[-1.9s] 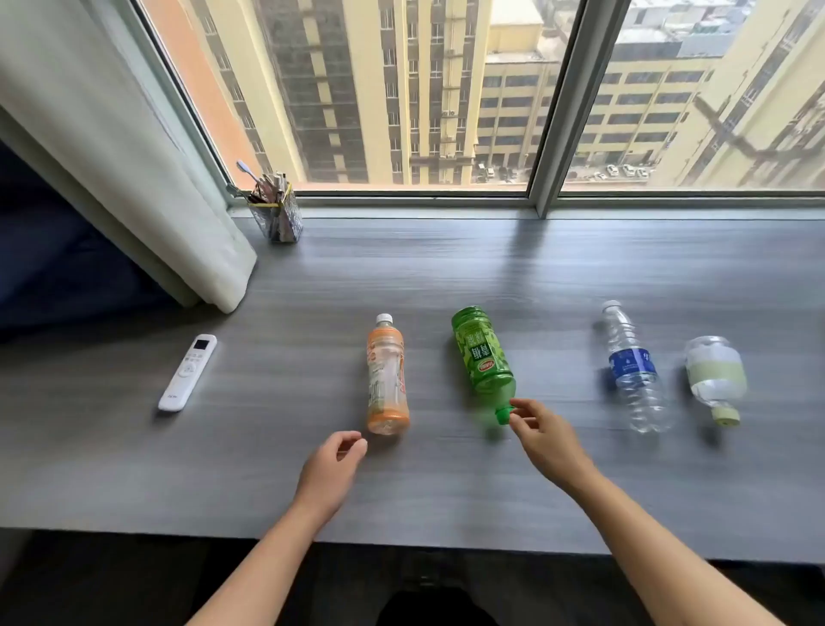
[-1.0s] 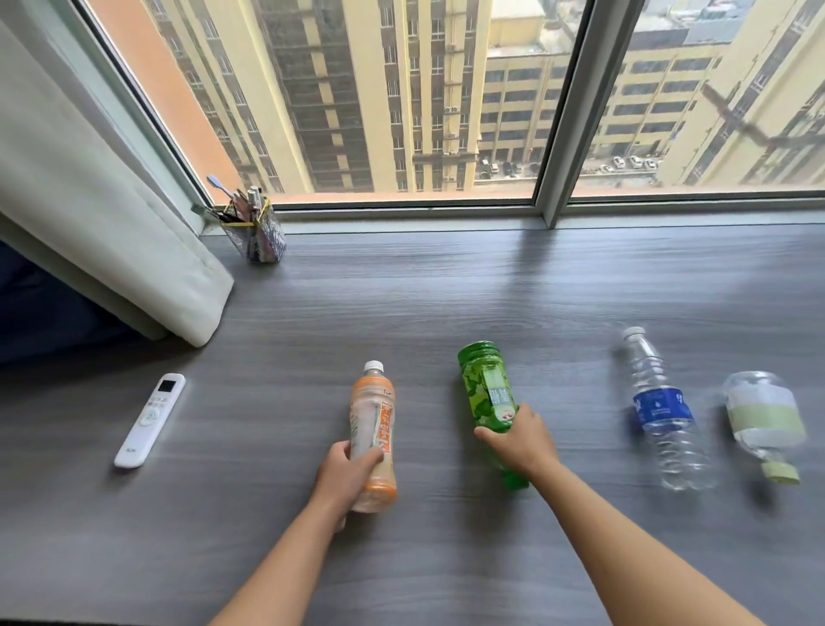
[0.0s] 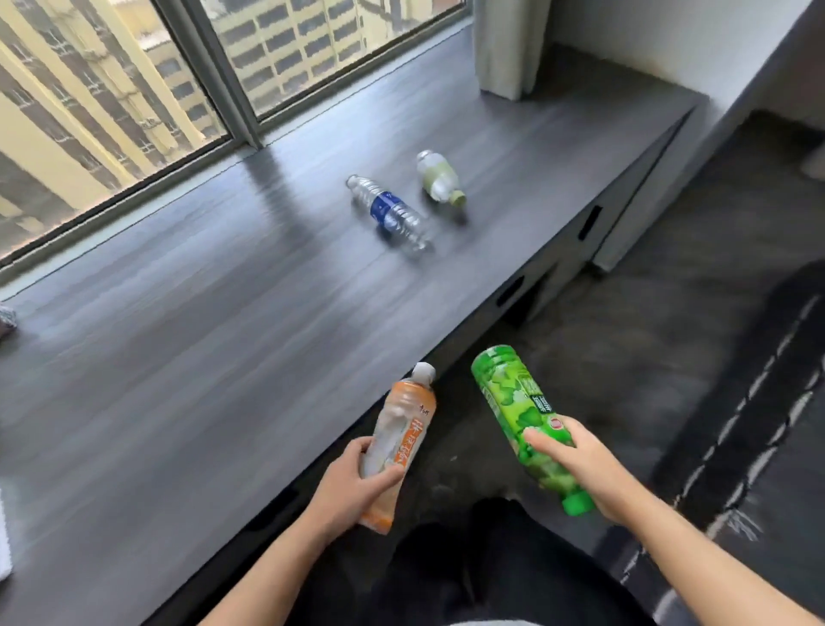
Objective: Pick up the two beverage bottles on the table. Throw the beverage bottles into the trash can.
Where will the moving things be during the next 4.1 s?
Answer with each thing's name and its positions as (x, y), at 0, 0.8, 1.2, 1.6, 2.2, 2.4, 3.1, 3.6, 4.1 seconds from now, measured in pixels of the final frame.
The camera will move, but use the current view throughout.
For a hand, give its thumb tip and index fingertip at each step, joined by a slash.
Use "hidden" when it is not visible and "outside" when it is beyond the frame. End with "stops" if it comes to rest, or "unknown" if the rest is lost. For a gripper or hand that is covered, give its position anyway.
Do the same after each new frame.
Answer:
orange-label bottle with white cap: (398, 445) (491, 430) (568, 339) (643, 296) (696, 222) (740, 193) (798, 141) outside outside
green tea bottle: (528, 423) (771, 547) (817, 541) outside outside outside outside outside outside
left hand: (402, 465)/(386, 441) (491, 452)/(463, 430) (568, 358)/(540, 341) (642, 312)/(606, 296) (698, 238)/(656, 235) (737, 206)/(700, 201) (801, 157)/(755, 162) outside/(809, 101) outside
right hand: (522, 433)/(528, 424) (744, 555)/(757, 558) (791, 540)/(804, 561) outside outside outside outside outside outside

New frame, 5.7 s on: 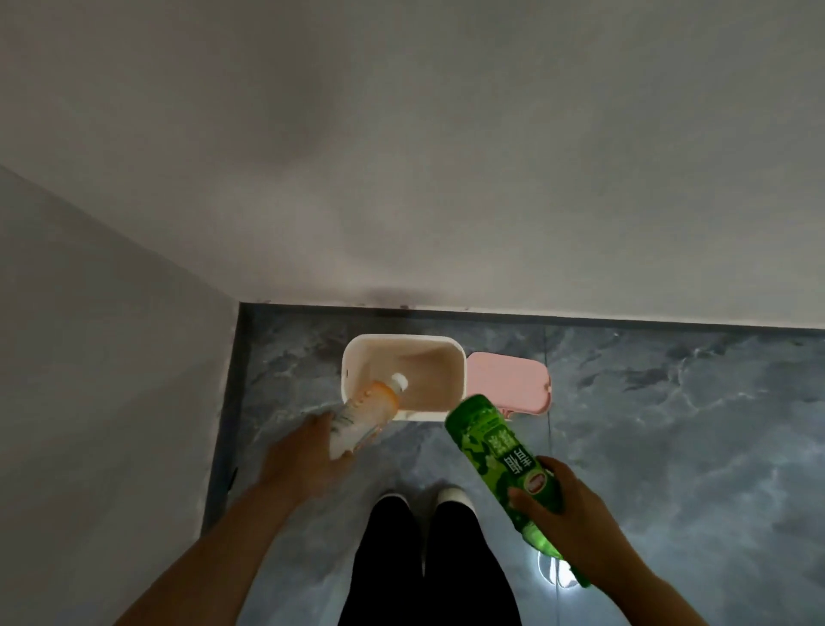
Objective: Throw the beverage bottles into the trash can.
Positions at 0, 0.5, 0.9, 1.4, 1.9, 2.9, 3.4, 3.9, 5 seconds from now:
orange-label bottle with white cap: (357, 419) (408, 374) (407, 372) (407, 369) (407, 369) (407, 369) (407, 369) (407, 369) hidden
green tea bottle: (511, 478) (456, 423) (443, 411) (407, 387) (402, 383) (397, 395) (397, 395) (397, 395) hidden
left hand: (355, 446)/(334, 407) (405, 380)/(411, 359) unknown
right hand: (509, 489)/(525, 457) (452, 438)/(471, 399) (442, 434)/(457, 390) (409, 398)/(417, 373) (404, 401)/(406, 379) (555, 565)/(533, 571) outside outside outside

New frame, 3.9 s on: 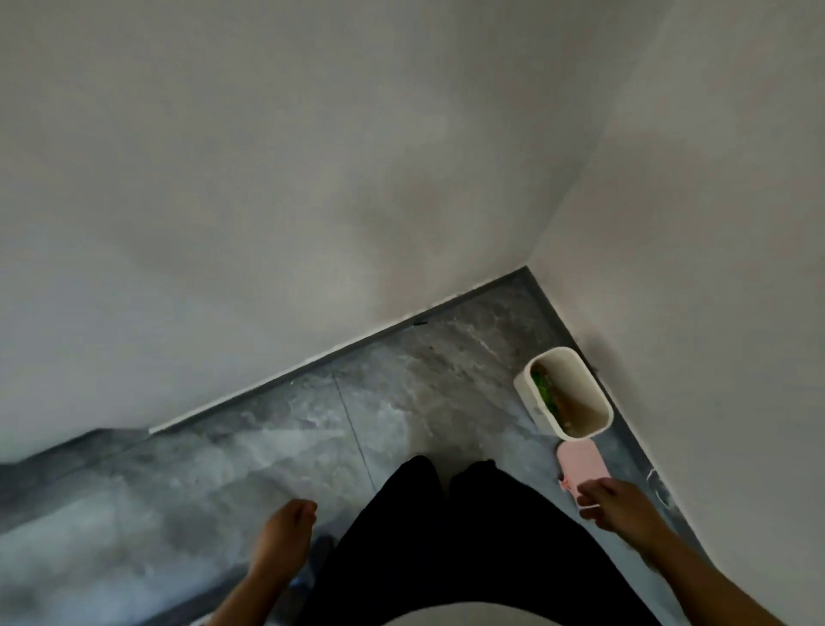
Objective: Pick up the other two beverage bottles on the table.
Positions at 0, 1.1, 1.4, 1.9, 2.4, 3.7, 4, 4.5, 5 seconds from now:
left hand: (306, 513)/(312, 518) outside outside outside outside outside outside outside outside
right hand: (587, 487)/(577, 498) (385, 332)/(397, 340) (325, 349)/(340, 362) (155, 360)/(150, 369) outside outside outside outside outside

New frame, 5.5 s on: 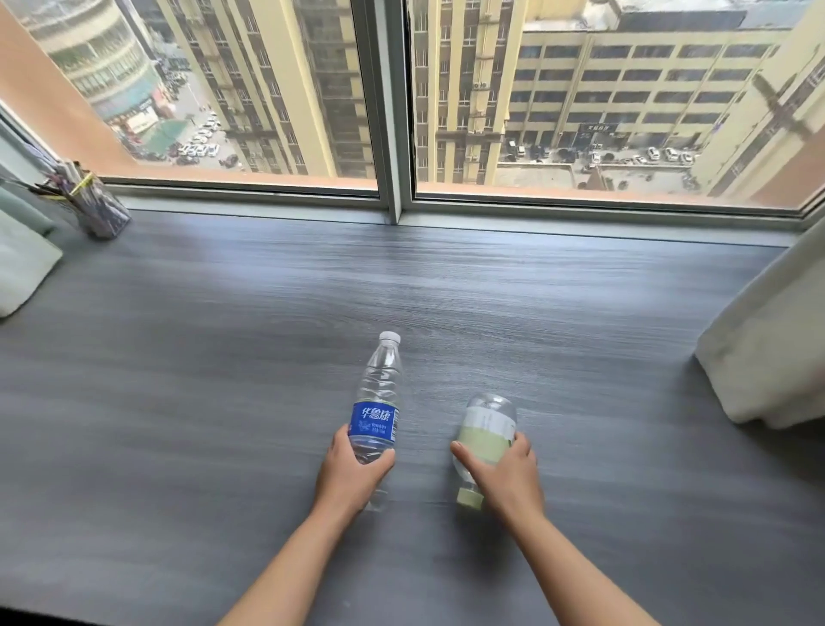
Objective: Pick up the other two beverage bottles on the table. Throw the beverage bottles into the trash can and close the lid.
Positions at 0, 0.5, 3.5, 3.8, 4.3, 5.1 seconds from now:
clear water bottle with blue label: (375, 416) (390, 460) outside outside outside outside
short clear bottle with pale green label: (485, 443) (520, 476) hidden hidden hidden hidden
left hand: (391, 453)/(363, 429) (404, 503)/(381, 473) outside outside outside outside
right hand: (450, 445)/(511, 435) (501, 480)/(518, 468) unknown

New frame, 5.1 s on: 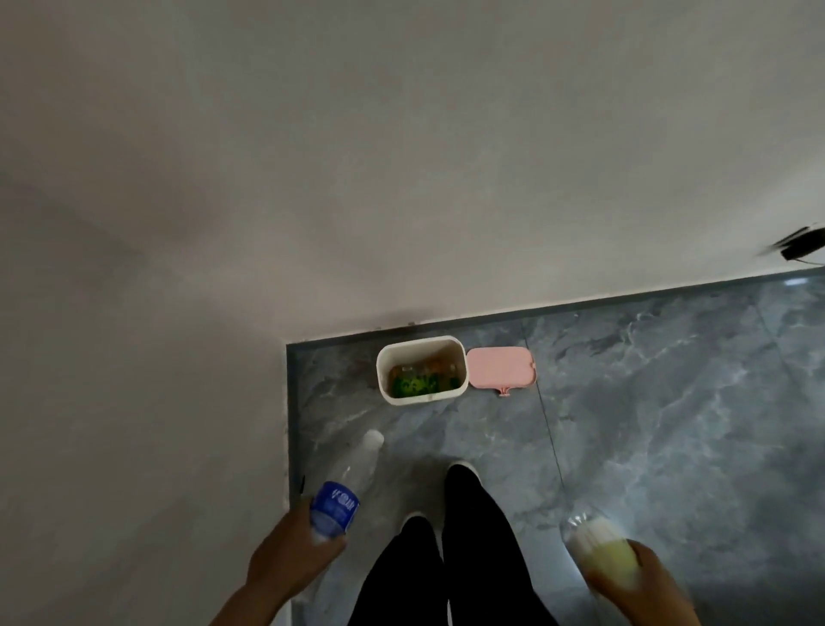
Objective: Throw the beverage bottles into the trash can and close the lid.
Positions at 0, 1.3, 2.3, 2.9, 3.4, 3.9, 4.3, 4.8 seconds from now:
clear water bottle with blue label: (336, 506) (416, 364) (414, 366) (414, 366) (414, 366) (414, 366) (414, 366) hidden
short clear bottle with pale green label: (606, 558) (438, 376) (440, 377) (440, 377) (440, 377) (440, 377) (440, 377) hidden
pink trash can lid: (500, 368) (500, 368) (500, 368) (500, 368) (506, 364) (495, 356) (498, 321) (436, 353)
left hand: (351, 542)/(325, 507) (412, 377)/(412, 362) (384, 373)/(375, 359) unknown
right hand: (589, 592)/(617, 558) (432, 388)/(437, 356) (479, 372)/(479, 368) unknown

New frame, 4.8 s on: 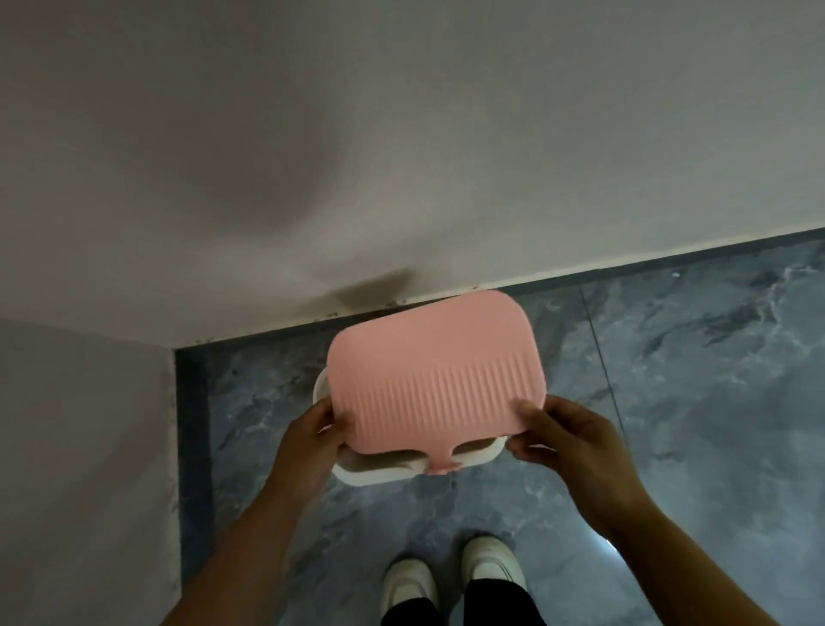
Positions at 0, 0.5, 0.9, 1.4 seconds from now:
pink trash can lid: (436, 374) (407, 404) stops
left hand: (353, 414)/(353, 400) (332, 433)/(331, 425) stops
right hand: (516, 408)/(507, 404) (485, 422)/(494, 386) stops

